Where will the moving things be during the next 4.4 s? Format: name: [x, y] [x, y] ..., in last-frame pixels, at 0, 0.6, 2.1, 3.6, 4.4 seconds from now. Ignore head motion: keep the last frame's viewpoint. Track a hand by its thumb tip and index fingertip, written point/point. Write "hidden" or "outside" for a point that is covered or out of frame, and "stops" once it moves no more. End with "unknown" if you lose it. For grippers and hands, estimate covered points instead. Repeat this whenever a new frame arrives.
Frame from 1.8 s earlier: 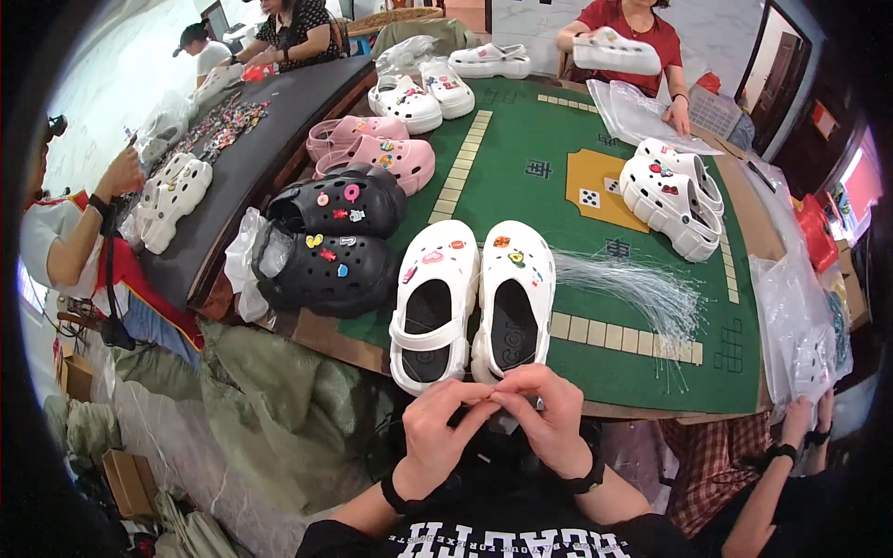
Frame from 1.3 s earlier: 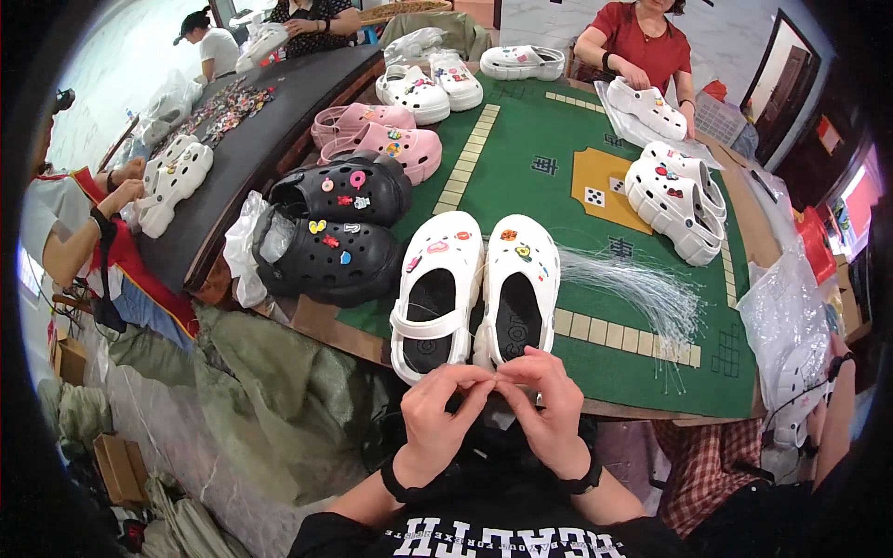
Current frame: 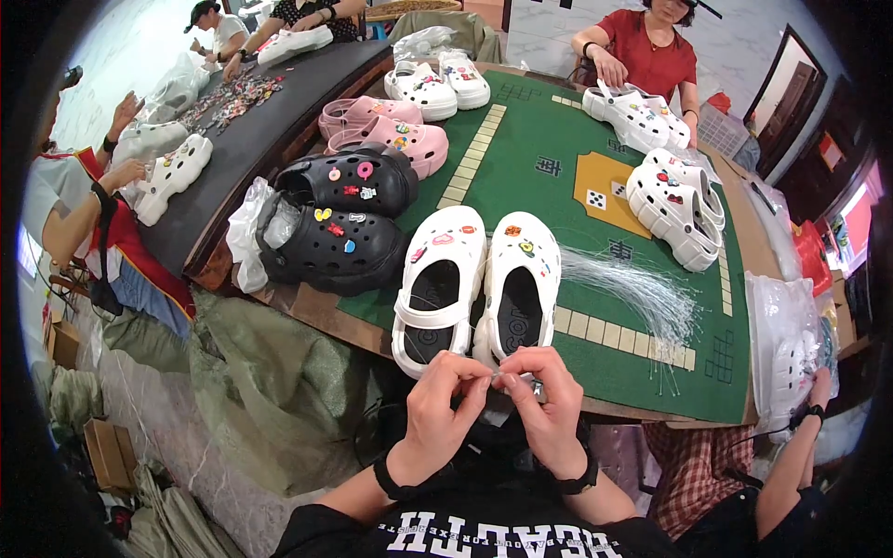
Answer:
white clog with charms: [440, 286] [440, 286] [436, 275] [448, 290] [738, 285]
white clog with charms: [520, 286] [520, 286] [514, 284] [529, 277] [774, 292]
thin clear plastic tie: [497, 372] [494, 373] [474, 328] [451, 307] hidden
left hand: [482, 376]/[480, 372] [480, 380]/[475, 372] [446, 334]/[444, 328] [383, 339]/[394, 305] [400, 335]/[408, 326]
right hand: [504, 376]/[509, 369] [499, 380]/[504, 371] [500, 334]/[504, 319] [472, 318]/[480, 311] [768, 296]/[768, 300]

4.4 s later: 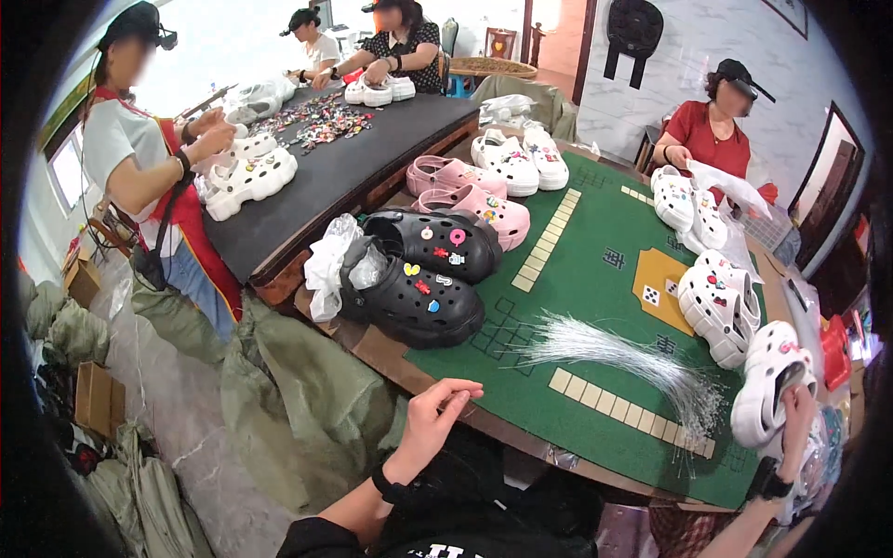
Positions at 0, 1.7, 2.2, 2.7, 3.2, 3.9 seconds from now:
white clog with charms: [765, 384] [757, 365] stops
white clog with charms: [795, 391] [772, 397] stops
black clog with pink ring charm: [435, 244] [452, 245] [542, 317] [538, 311] [584, 321] [565, 339]
black clog with yellow, red and blue charms: [416, 301] [428, 310] [529, 395] [533, 377] [609, 367] [633, 374]
crumpled clear plastic bag: [336, 268] [349, 247] [439, 317] [446, 372] [555, 426] [523, 421]
left hand: [467, 393]/[475, 386] [407, 275]/[423, 249] [491, 351]/[528, 310] [489, 339]/[509, 328] [561, 338]/[562, 323] [443, 362]/[464, 356]
right hand: [789, 395]/[789, 398] [666, 464]/[669, 458] [663, 463]/[668, 455] [661, 460]/[668, 452] [660, 462]/[667, 453] [599, 451]/[621, 414]

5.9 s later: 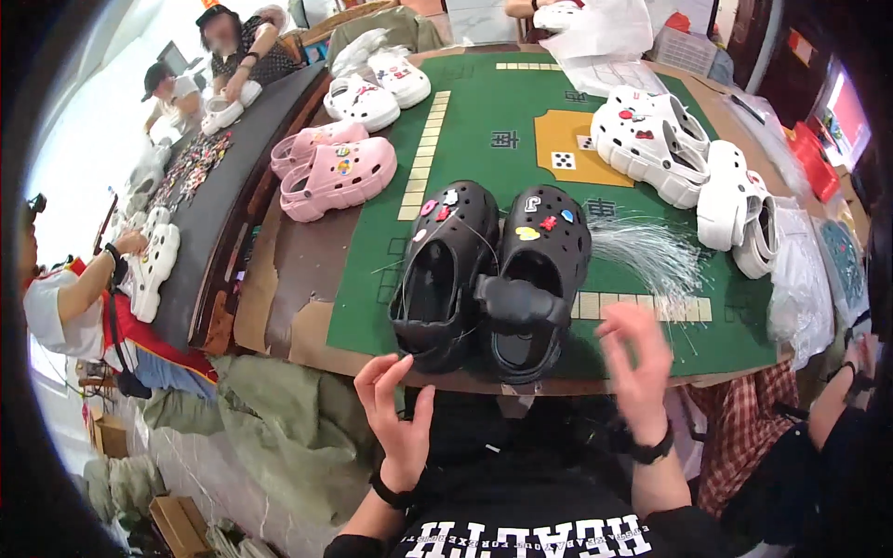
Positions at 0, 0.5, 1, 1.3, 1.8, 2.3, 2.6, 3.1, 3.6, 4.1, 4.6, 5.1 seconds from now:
thin clear plastic tie: hidden hidden [669, 332] [673, 344] [688, 380] [653, 443] [615, 369] [570, 262] [548, 332] [468, 356] [491, 413] [455, 331]
left hand: [422, 386]/[404, 355] [460, 360]/[441, 324] [464, 414]/[475, 409] [581, 418]/[593, 410] [638, 293]/[648, 287] [645, 374]/[657, 377] [617, 383]/[628, 384] [536, 365]/[544, 328] [519, 360]/[538, 335] [389, 404]/[392, 380] [403, 382]/[407, 372] [438, 340]/[453, 338]
right hand: [612, 338]/[612, 312] [568, 331]/[569, 287] [683, 340]/[691, 338] [683, 360]/[693, 359] [712, 428]/[717, 423] [731, 375]/[736, 359] [623, 377]/[626, 363] [602, 256]/[599, 249] [589, 289]/[582, 281] [706, 290]/[705, 287] [463, 303]/[468, 293] [442, 276]/[450, 279]

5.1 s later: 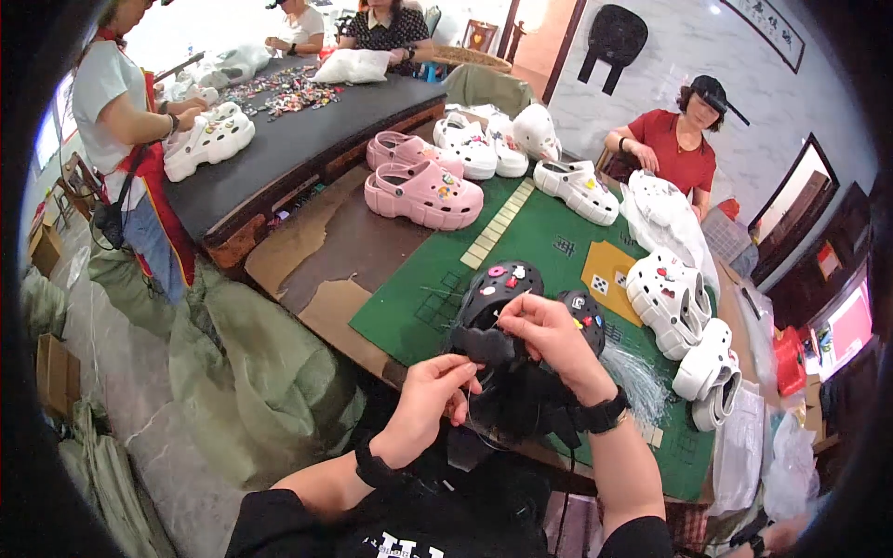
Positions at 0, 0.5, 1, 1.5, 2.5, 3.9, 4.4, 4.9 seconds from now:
thin clear plastic tie: [488, 365] [491, 379] [496, 341] [522, 381] [509, 397] [518, 396] [517, 399] [504, 394]
left hand: [472, 367]/[481, 371] [481, 373]/[491, 376] [436, 372]/[448, 358] [508, 410]/[514, 402] [513, 422]/[518, 415] [495, 420]/[500, 414] stops
right hand: [503, 320]/[503, 325] [503, 353]/[489, 353] [557, 341]/[555, 337] [554, 414]/[558, 408] [536, 425]/[546, 419] [511, 428]/[520, 416] [514, 428]/[521, 419] [520, 429]/[529, 420]

